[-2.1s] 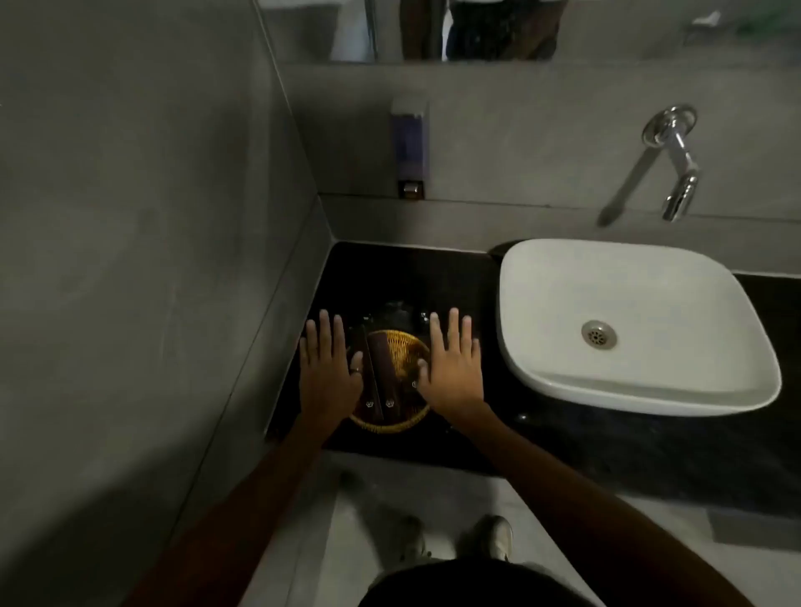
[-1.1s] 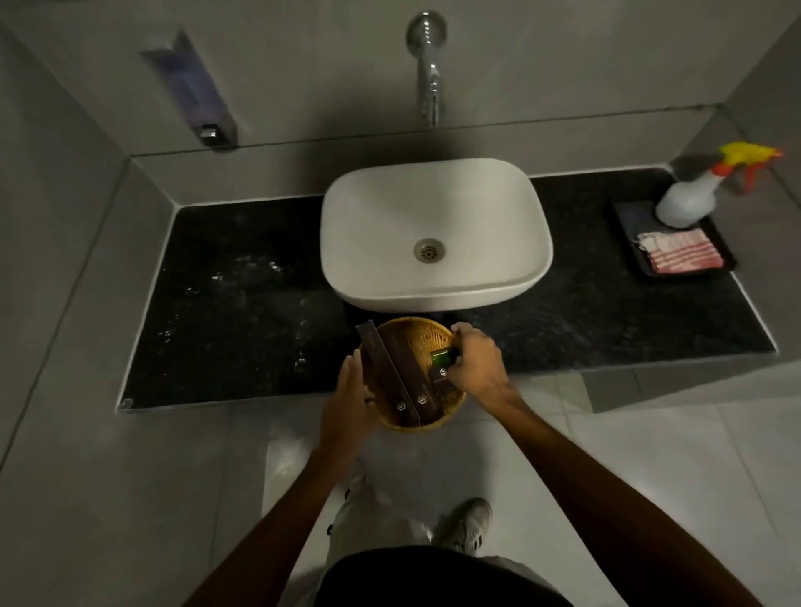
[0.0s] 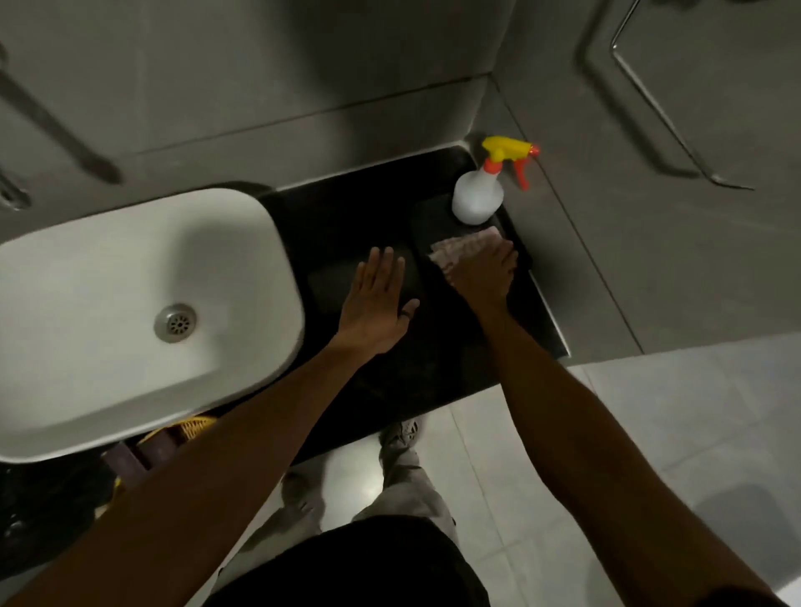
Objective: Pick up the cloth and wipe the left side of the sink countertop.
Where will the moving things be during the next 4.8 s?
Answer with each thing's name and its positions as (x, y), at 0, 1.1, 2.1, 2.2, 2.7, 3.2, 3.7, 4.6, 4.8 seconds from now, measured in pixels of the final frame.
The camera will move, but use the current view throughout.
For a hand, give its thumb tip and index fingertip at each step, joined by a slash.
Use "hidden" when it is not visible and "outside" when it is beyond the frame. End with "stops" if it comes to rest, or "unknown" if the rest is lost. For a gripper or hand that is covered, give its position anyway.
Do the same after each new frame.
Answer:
red and white striped cloth: (467, 249) outside (3, 516) (3, 488) outside outside outside outside outside
left hand: (413, 299)/(395, 256) outside outside outside outside outside outside outside outside
right hand: (466, 260)/(505, 241) outside outside/(38, 482) outside/(37, 457) outside outside outside outside outside

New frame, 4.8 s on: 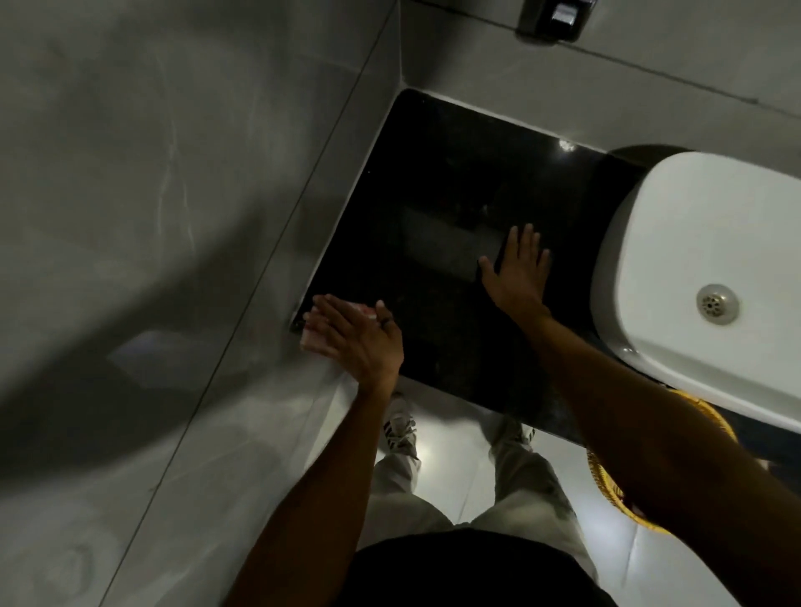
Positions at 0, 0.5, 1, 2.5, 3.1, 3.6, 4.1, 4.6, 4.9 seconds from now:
red and white striped cloth: (340, 328) (336, 350) (400, 364) (460, 202) (425, 257) (374, 309) (332, 356) (444, 293) (462, 225)
left hand: (383, 309)/(334, 303) (366, 360)/(332, 329) (369, 321)/(414, 340) (402, 264)/(397, 235) (429, 255)/(414, 206) (398, 313)/(344, 284) (354, 354)/(296, 344) (430, 275)/(427, 232) (433, 201)/(431, 177)
right hand: (484, 258)/(518, 230) (480, 276)/(505, 244) (412, 331)/(410, 325) (429, 207)/(457, 175) (476, 269)/(496, 241) (470, 273)/(488, 247) (456, 295)/(467, 268) (466, 267)/(466, 260) (498, 229)/(503, 219)

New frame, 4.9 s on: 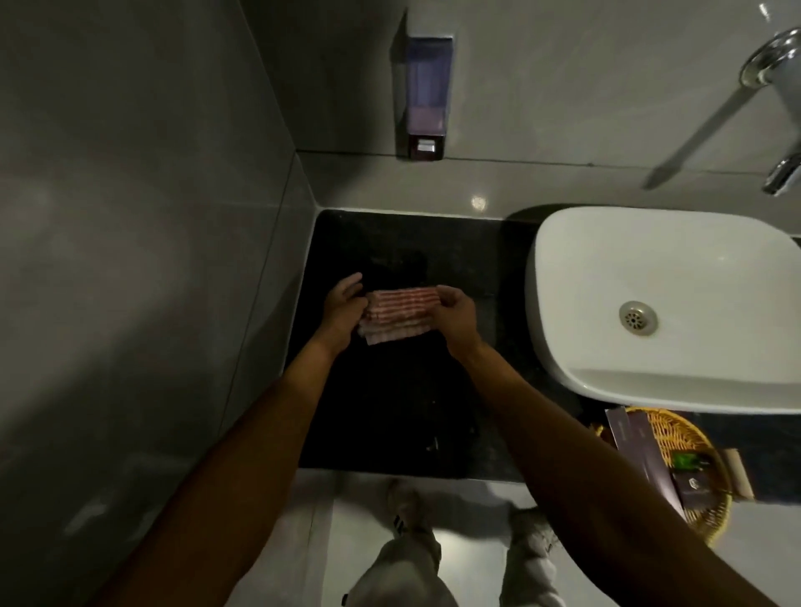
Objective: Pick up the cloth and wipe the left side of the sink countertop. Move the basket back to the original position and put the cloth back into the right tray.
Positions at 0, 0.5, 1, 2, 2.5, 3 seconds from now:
round wicker basket with toiletries: (663, 476) (663, 476) (611, 473) (418, 397) (418, 397) hidden
red and white striped cloth: (400, 313) (409, 314) (409, 314) (403, 305) (728, 282) outside
left hand: (368, 301)/(361, 279) (568, 464)/(570, 414) (571, 470)/(568, 418) (393, 300)/(378, 296) (711, 276)/(675, 276) outside
right hand: (432, 309)/(434, 298) (600, 452)/(600, 430) (660, 492)/(663, 472) (423, 290)/(423, 299) (753, 270)/(759, 261) outside

